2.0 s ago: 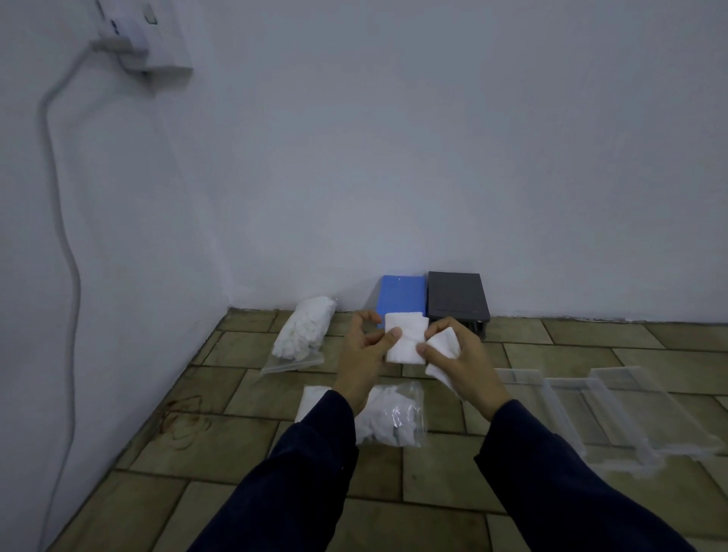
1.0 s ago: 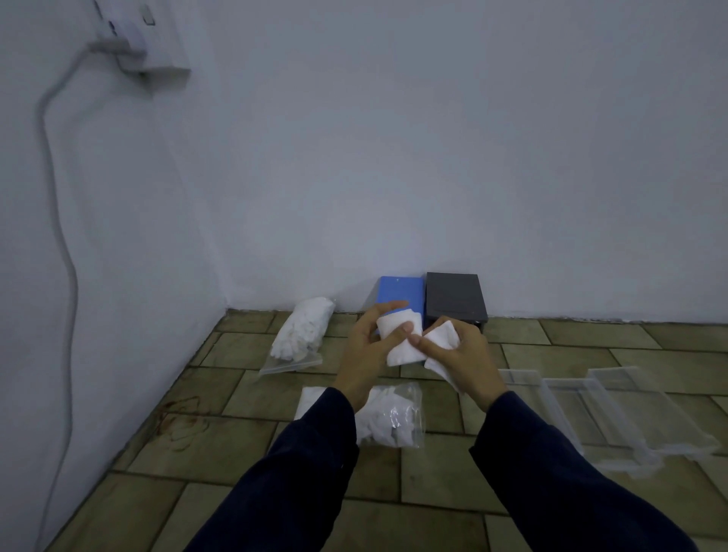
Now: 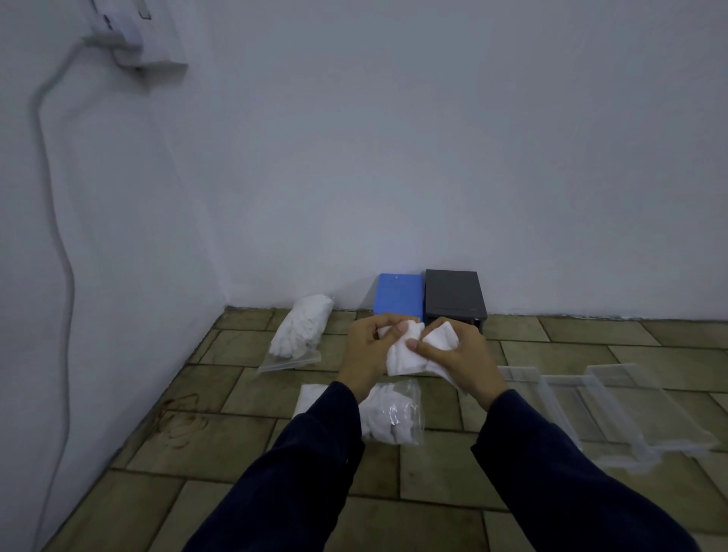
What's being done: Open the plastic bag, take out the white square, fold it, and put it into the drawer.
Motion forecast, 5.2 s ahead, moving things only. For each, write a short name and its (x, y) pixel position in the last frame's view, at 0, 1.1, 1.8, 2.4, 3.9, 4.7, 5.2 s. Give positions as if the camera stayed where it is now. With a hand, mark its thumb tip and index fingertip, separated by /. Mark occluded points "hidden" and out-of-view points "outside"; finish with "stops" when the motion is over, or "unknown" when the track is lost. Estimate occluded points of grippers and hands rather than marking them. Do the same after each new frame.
stack of white cotton squares: (406, 349) (390, 347) (410, 358) (409, 356) (402, 343) stops
left hand: (405, 322)/(411, 319) (398, 338)/(396, 336) (399, 344)/(410, 345) (392, 337)/(400, 341) (379, 335)/(395, 345) (400, 324)/(407, 338) (387, 328)/(401, 326)
right hand: (407, 342)/(418, 340) (419, 338)/(419, 323) (406, 343)/(421, 329) (407, 346)/(421, 329) (417, 333)/(427, 321) (411, 336)/(418, 323) (432, 323)/(439, 323)

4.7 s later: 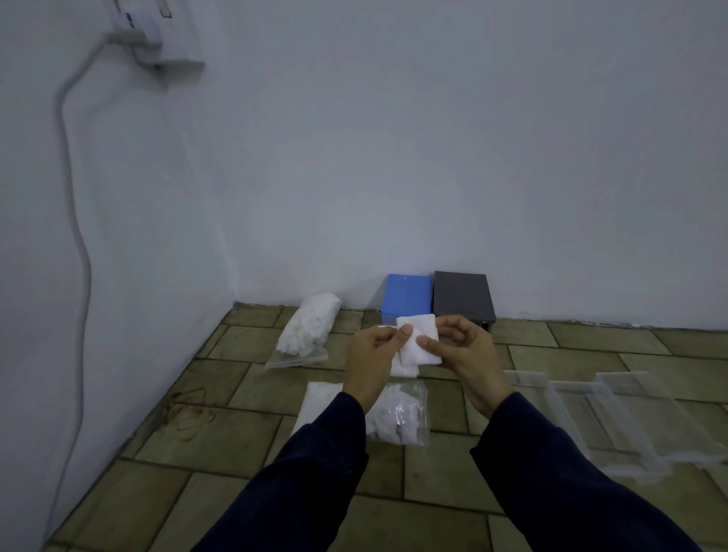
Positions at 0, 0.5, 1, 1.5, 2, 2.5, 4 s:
left hand: (409, 325)/(415, 338) (395, 328)/(410, 326) (403, 343)/(391, 312) (415, 336)/(403, 309) (417, 340)/(415, 306) (420, 338)/(418, 306) (400, 335)/(392, 319)
right hand: (419, 337)/(427, 324) (441, 325)/(448, 324) (411, 341)/(423, 323) (408, 340)/(422, 318) (408, 341)/(417, 329) (407, 336)/(407, 324) (422, 335)/(433, 318)

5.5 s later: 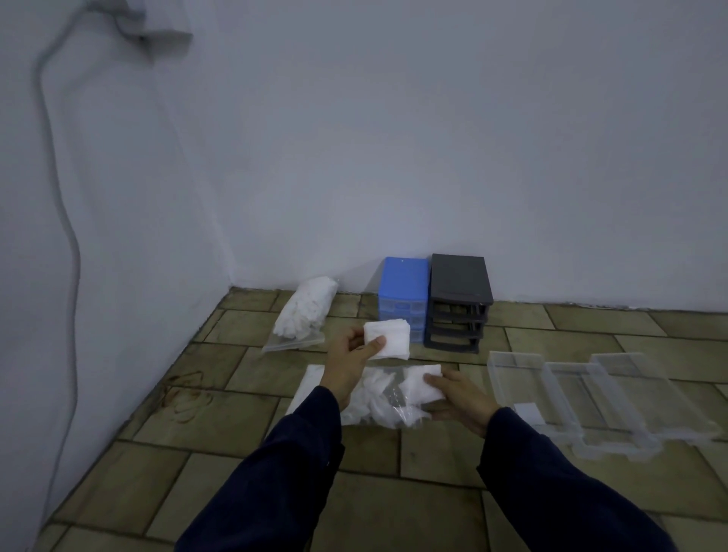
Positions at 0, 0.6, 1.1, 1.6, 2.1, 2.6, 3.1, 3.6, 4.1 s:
stack of white cotton squares: (388, 338) (385, 337) (389, 316) (394, 301) (406, 302) (411, 303) stops
white cotton square: (422, 384) (453, 360) (452, 317) (447, 300) (440, 295) (444, 295) (445, 291) stops
left hand: (383, 337)/(379, 330) (381, 336)/(376, 331) (384, 315)/(380, 307) (398, 302)/(397, 291) (401, 293)/(408, 288) (397, 292)/(409, 286) (401, 285)/(412, 286) (411, 290)/(414, 286) (406, 291)/(410, 284)
right hand: (421, 376)/(413, 377) (450, 356)/(451, 351) (437, 316)/(440, 294) (425, 300)/(421, 286) (417, 298)/(417, 292) (415, 299)/(416, 295) (415, 294)/(420, 287) (411, 293)/(423, 291) (420, 289)/(428, 287)

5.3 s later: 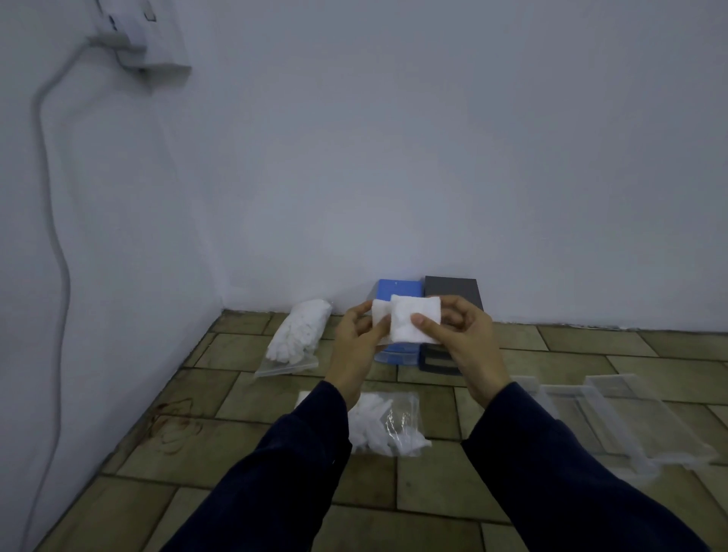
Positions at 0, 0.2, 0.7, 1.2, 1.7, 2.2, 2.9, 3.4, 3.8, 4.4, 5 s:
stack of white cotton squares: (407, 320) (406, 321) (410, 322) (404, 326) (415, 330) (412, 327) (442, 326) (481, 335) (538, 376) (536, 432) (531, 438)
left hand: (386, 312)/(376, 298) (385, 311)/(380, 297) (389, 299)/(403, 306) (381, 308)/(392, 310) (398, 310)/(405, 312) (396, 310)/(404, 313) (430, 342)/(425, 315) (468, 349)/(464, 326) (510, 365)/(507, 373) (508, 423)/(511, 405) (516, 431)/(514, 418)
right hand: (414, 317)/(424, 300) (408, 319)/(416, 312) (407, 318)/(420, 313) (420, 318)/(429, 318) (419, 316)/(429, 316) (421, 319)/(433, 312) (442, 339)/(454, 311) (476, 349)/(484, 324) (534, 376)/(534, 372) (528, 426)/(535, 410) (520, 427)/(512, 413)

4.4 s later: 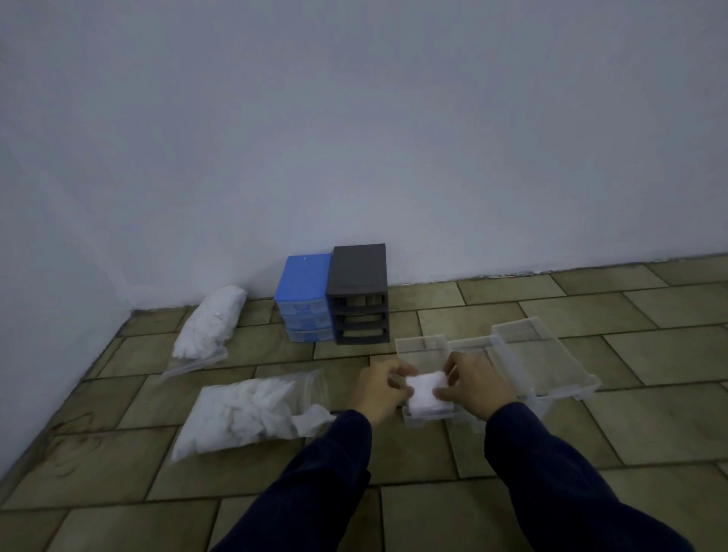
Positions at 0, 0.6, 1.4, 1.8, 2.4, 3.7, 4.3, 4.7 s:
left hand: (411, 385)/(416, 367) (420, 391)/(419, 379) (422, 407)/(403, 416) (404, 392)/(405, 355) (253, 377)/(259, 361) (264, 434)/(265, 380) stops
right hand: (432, 385)/(441, 368) (423, 387)/(418, 374) (427, 412)/(426, 370) (418, 389)/(415, 351) (326, 395)/(311, 382) (281, 413)/(280, 382) (292, 412)/(293, 394) (292, 413)/(294, 391)

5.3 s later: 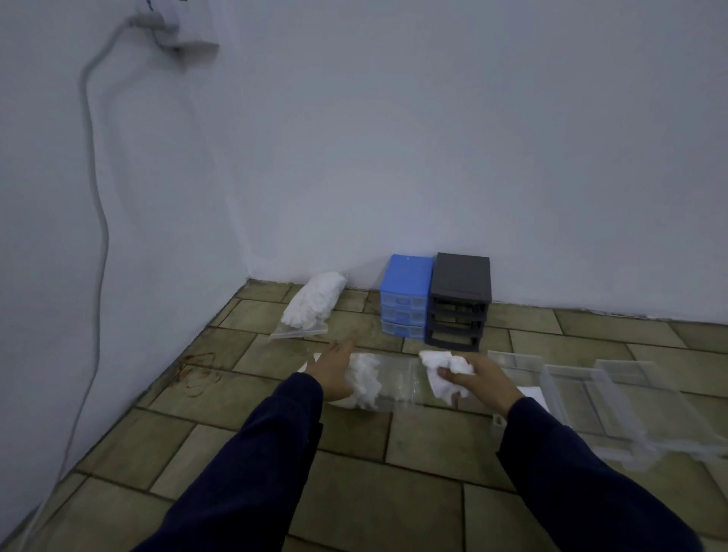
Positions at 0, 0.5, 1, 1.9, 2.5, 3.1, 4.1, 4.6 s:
clear plastic bag of white squares: (362, 379) (325, 373) stops
crumpled bunch of white cotton squares: (445, 373) (486, 331) (487, 307) (503, 302) (494, 309) (515, 317) (483, 320) (481, 330)
left hand: (349, 386)/(357, 331) (468, 298)/(472, 311) (465, 285)/(472, 289) (452, 285)/(474, 285) (455, 282)/(462, 284) (441, 284)/(446, 281) (441, 316)/(445, 295) (456, 356)/(463, 316)
right hand: (437, 369)/(445, 377) (472, 323)/(476, 332) (473, 317)/(480, 310) (504, 313)/(490, 270) (499, 307)/(484, 300) (517, 305)/(509, 293) (478, 307)/(480, 316) (471, 317)/(478, 321)

